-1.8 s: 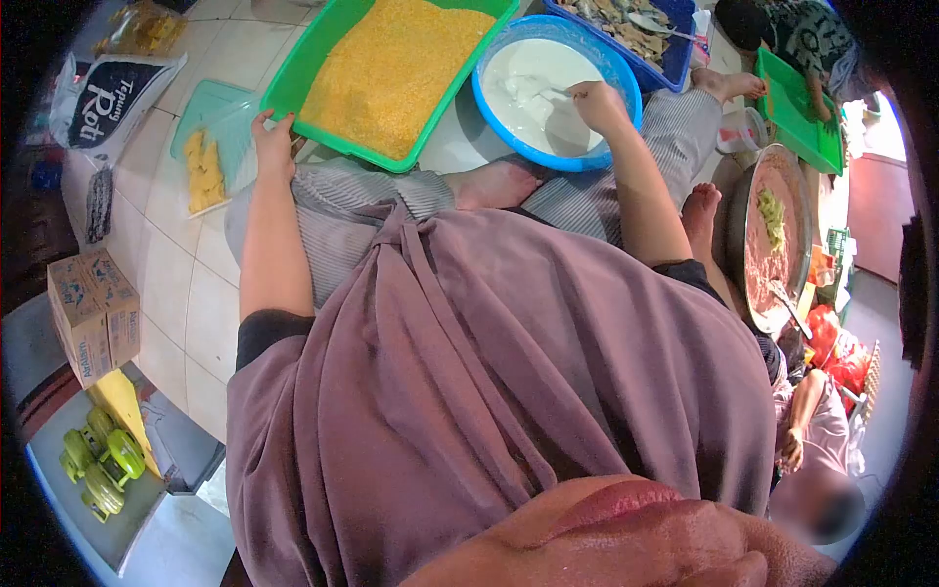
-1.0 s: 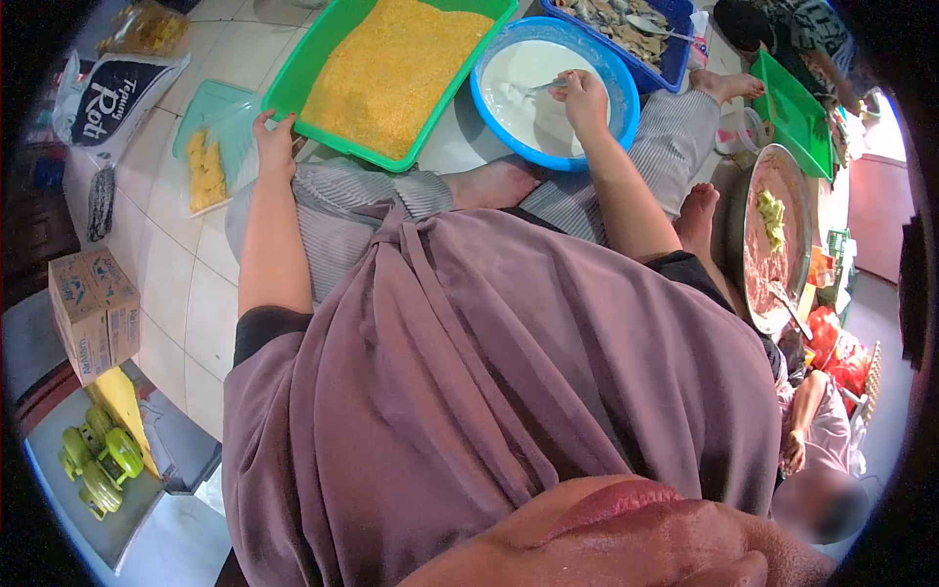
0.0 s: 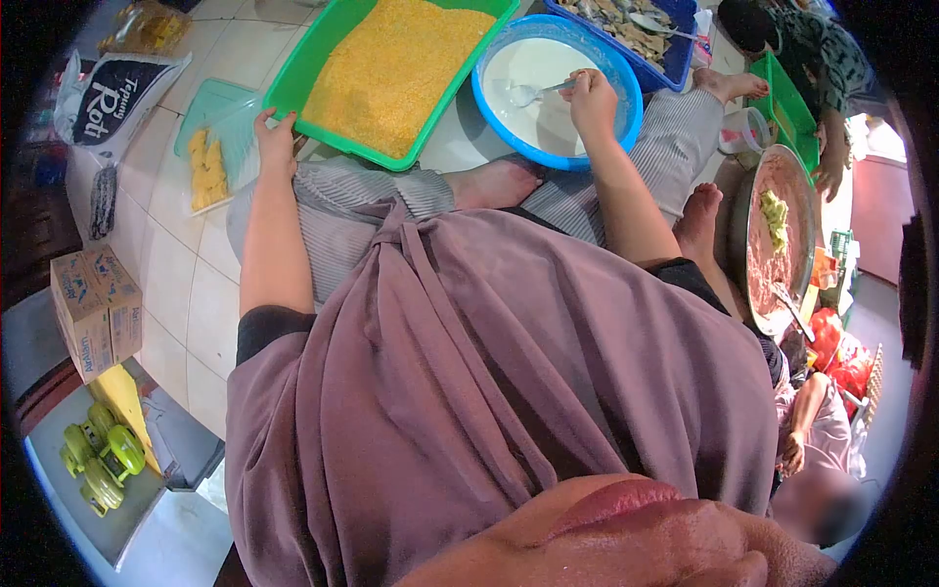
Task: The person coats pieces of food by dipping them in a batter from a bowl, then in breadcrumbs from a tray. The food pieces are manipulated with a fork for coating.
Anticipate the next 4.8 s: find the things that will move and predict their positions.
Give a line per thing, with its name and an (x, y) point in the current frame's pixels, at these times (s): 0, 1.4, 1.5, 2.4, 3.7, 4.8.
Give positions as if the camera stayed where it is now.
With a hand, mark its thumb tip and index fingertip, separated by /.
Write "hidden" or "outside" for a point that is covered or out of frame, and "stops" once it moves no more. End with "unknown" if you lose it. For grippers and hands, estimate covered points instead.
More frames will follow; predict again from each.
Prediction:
metal utensil (fork/spoon): (549, 90) (538, 85) (538, 86) (527, 77) (465, 25) (578, 71)
squarish battered fish piece: (519, 95) (505, 85) (502, 86) (496, 79) (382, 94) (382, 94)
right hand: (581, 74)/(572, 77) (575, 74)/(564, 75) (578, 76)/(567, 78) (560, 74)/(553, 73) (522, 5)/(508, 8) (619, 64)/(609, 64)

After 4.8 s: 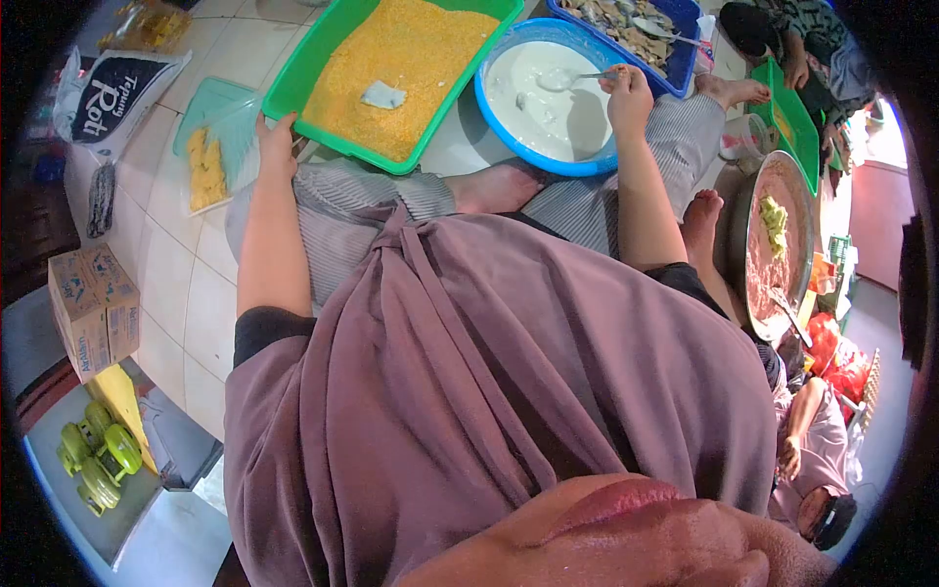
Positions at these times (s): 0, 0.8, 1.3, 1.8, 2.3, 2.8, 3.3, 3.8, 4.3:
metal utensil (fork/spoon): (581, 76) (561, 111) (563, 115) (564, 130) (562, 132) (570, 123) (577, 75) (454, 19) (562, 70)
long battered fish piece: hidden (523, 127) (531, 132) (536, 138) (534, 136) (531, 128) (538, 75) (403, 64) (403, 64)
right hand: (622, 70)/(612, 69) (589, 89)/(579, 94) (582, 89)/(576, 92) (584, 106)/(582, 108) (583, 112)/(580, 114) (607, 104)/(596, 106) (634, 63)/(621, 61) outside (598, 55)/(590, 57)

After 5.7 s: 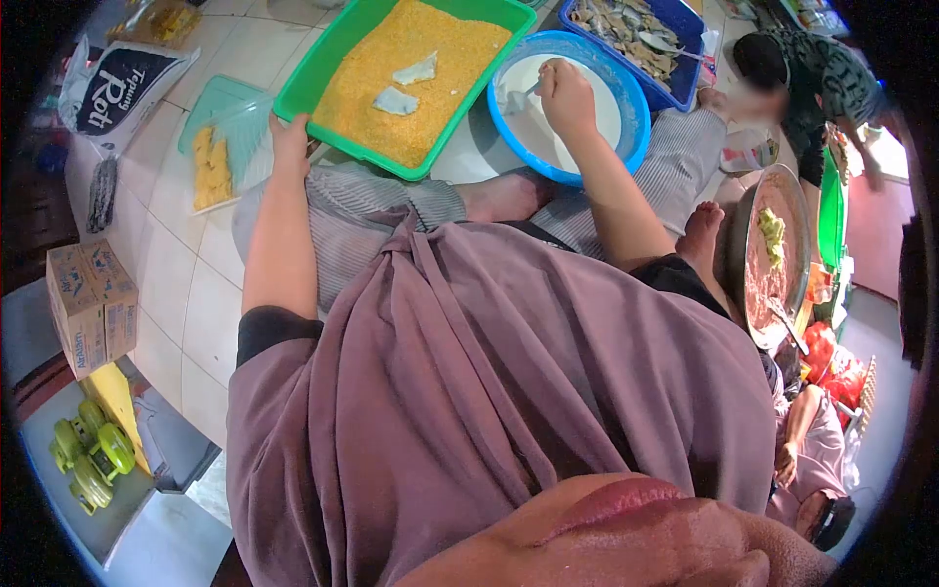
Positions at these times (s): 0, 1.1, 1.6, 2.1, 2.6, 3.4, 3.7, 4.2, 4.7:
metal utensil (fork/spoon): (531, 90) (532, 94) (567, 87) (496, 33) (607, 72) (603, 101) (597, 124) (587, 99) (581, 129)
triangular battered fish piece: (514, 101) (510, 100) (524, 82) (468, 50) (460, 55) stops
right hand: (546, 69)/(545, 71) (554, 74)/(554, 76) (612, 80)/(602, 80) (534, 8)/(528, 10) (639, 58)/(635, 60) (629, 87)/(621, 90) (605, 107)/(598, 112) (626, 88)/(614, 87) (602, 97)/(595, 102)

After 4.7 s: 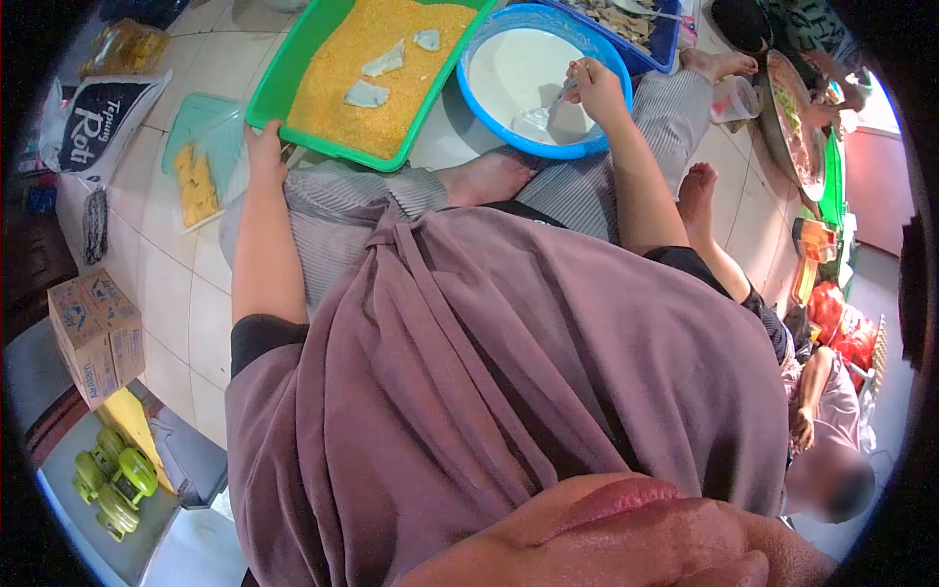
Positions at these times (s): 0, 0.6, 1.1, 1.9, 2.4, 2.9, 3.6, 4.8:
metal utensil (fork/spoon): (558, 100) (545, 96) (523, 107) (543, 95) (421, 7) outside (542, 43) (587, 73)
small battered fish piece: (531, 122) (509, 108) (499, 108) (501, 101) (379, 26) (327, 84) stops
left hand: (282, 118)/(250, 119) (283, 116)/(249, 119) (281, 120)/(249, 119) (280, 119)/(251, 117) (278, 118)/(245, 122) (275, 117)/(245, 120) outside outside/(425, 571)
right hand: (576, 65)/(569, 71) (572, 76)/(563, 80) (549, 98)/(546, 100) (585, 76)/(574, 80) outside outside (568, 34)/(555, 36) (589, 74)/(596, 82)

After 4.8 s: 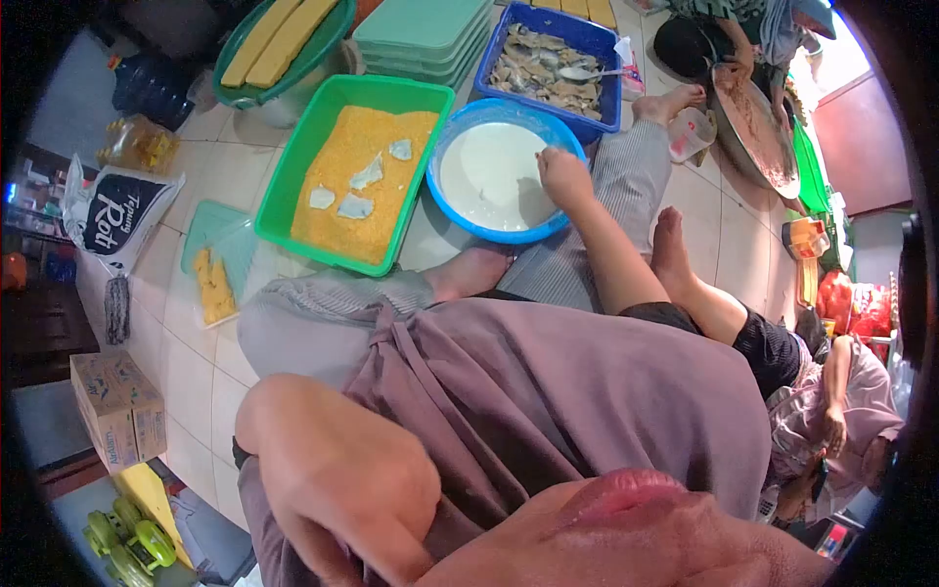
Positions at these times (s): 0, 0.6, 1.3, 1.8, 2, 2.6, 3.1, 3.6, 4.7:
metal utensil (fork/spoon): (538, 156) (502, 154) (477, 185) (459, 208) (463, 200) (463, 185) (462, 177) stops
white-coated spoon: (588, 73) (588, 73) (588, 73) (588, 73) (588, 73) (581, 72) (587, 49) stops
left hand: outside/(374, 566) (392, 410)/(470, 368) (278, 232)/(271, 230) (444, 221)/(445, 201) (455, 215)/(456, 207) (439, 200)/(441, 198) (440, 195)/(443, 186) stops
right hand: (540, 156)/(549, 162) (529, 152)/(524, 151) (454, 237)/(454, 212) (463, 214)/(459, 207) (472, 207)/(465, 200) (593, 66)/(591, 59) (597, 46)/(601, 47) (523, 52)/(536, 46) (517, 55)/(528, 54)

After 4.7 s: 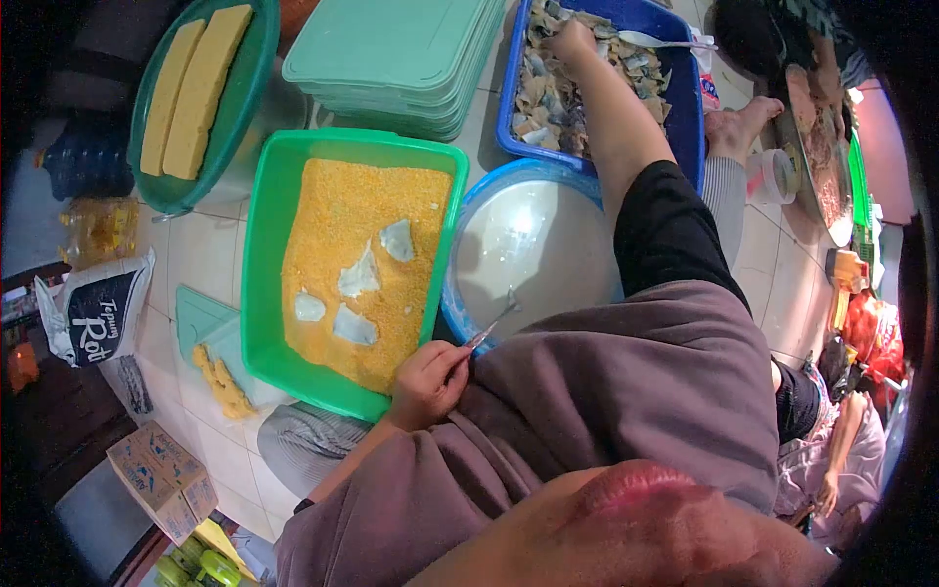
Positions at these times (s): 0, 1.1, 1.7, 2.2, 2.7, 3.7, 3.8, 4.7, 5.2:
handful of raw fish pieces: hidden hidden hidden hidden hidden hidden hidden (565, 158) (531, 245)
right hand: (546, 43)/(561, 40) (594, 85)/(576, 75) (582, 67)/(580, 57) (620, 51)/(626, 54) (574, 54)/(593, 45) (632, 77)/(623, 63) (622, 65)/(616, 53) (573, 178)/(567, 162) (567, 185)/(552, 161)

